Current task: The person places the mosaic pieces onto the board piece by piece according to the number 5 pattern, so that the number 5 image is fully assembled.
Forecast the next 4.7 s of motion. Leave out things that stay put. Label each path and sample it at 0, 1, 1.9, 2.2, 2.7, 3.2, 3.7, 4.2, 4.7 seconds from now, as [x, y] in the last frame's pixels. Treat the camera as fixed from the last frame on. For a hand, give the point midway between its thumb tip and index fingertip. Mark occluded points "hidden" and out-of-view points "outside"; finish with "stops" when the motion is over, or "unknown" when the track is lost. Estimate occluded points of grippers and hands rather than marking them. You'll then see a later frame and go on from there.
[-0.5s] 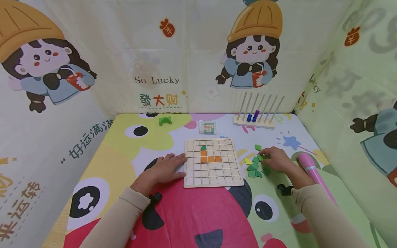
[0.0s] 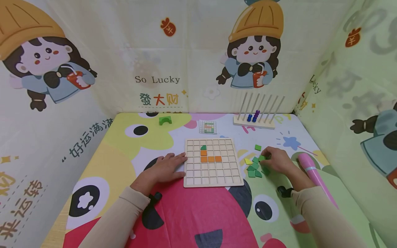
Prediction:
light green square tile: [261, 158] [240, 153] [212, 148] stops
right hand: [263, 160] [241, 152] [213, 146] [211, 146] [209, 146] [209, 146] [216, 145] [242, 146] [257, 147]

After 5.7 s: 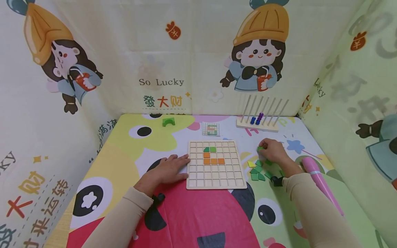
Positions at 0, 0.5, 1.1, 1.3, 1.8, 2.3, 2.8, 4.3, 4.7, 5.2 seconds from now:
light green square tile: [260, 149] [246, 146] [224, 148] [219, 148] stops
light green square tile: [269, 161] [269, 161] [269, 161] [269, 161] [269, 161] [269, 161] hidden [268, 160] [268, 158] [254, 154]
right hand: [260, 149] [246, 147] [225, 149] [220, 149] [219, 148] [220, 147] [236, 148] [269, 162] [269, 159] [254, 154]

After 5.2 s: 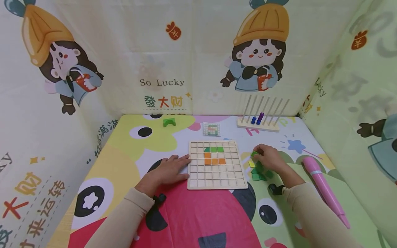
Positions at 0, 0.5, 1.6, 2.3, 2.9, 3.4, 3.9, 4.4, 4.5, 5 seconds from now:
light green square tile: [255, 154] [236, 150] [226, 149] stops
yellow mosaic tile: [252, 164] [252, 164] [252, 164] [252, 164] [252, 164] [252, 164] [251, 163] [251, 163] [251, 163] [239, 160]
right hand: [255, 155] [238, 150] [227, 149] [231, 149] [249, 156] [251, 165] [252, 166] [252, 166] [251, 165] [240, 160]

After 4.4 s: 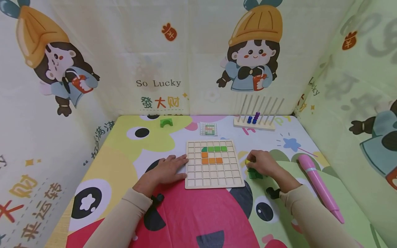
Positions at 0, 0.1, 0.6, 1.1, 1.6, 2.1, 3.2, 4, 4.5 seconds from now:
yellow mosaic tile: [247, 162] [247, 162] [236, 159] [227, 160] stops
right hand: [248, 164] [248, 163] [237, 158] [227, 159] [225, 160] [225, 161] [245, 163] [259, 164] [259, 164]

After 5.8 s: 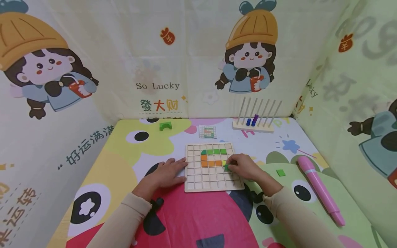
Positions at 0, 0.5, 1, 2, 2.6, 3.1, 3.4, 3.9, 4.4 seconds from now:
dark green square tile: hidden hidden hidden [255, 169] [255, 170] [255, 170] [251, 167] [237, 168] [228, 174]
right hand: [228, 168] [227, 169] [227, 168] [254, 171] [256, 173] [256, 172] [252, 168] [239, 170] [230, 174]

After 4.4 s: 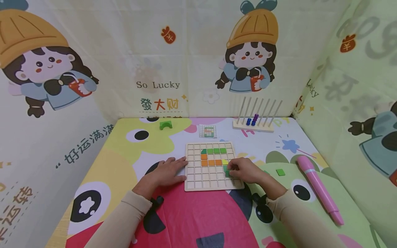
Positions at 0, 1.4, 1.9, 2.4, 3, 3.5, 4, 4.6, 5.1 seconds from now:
dark green corner-shaped tile: [248, 171] [248, 171] [248, 171] [247, 171] [245, 167] [235, 174] [230, 179] [229, 182] [228, 182]
right hand: [230, 173] [235, 169] [249, 171] [248, 174] [245, 170] [236, 176] [231, 179] [229, 182] [233, 176]

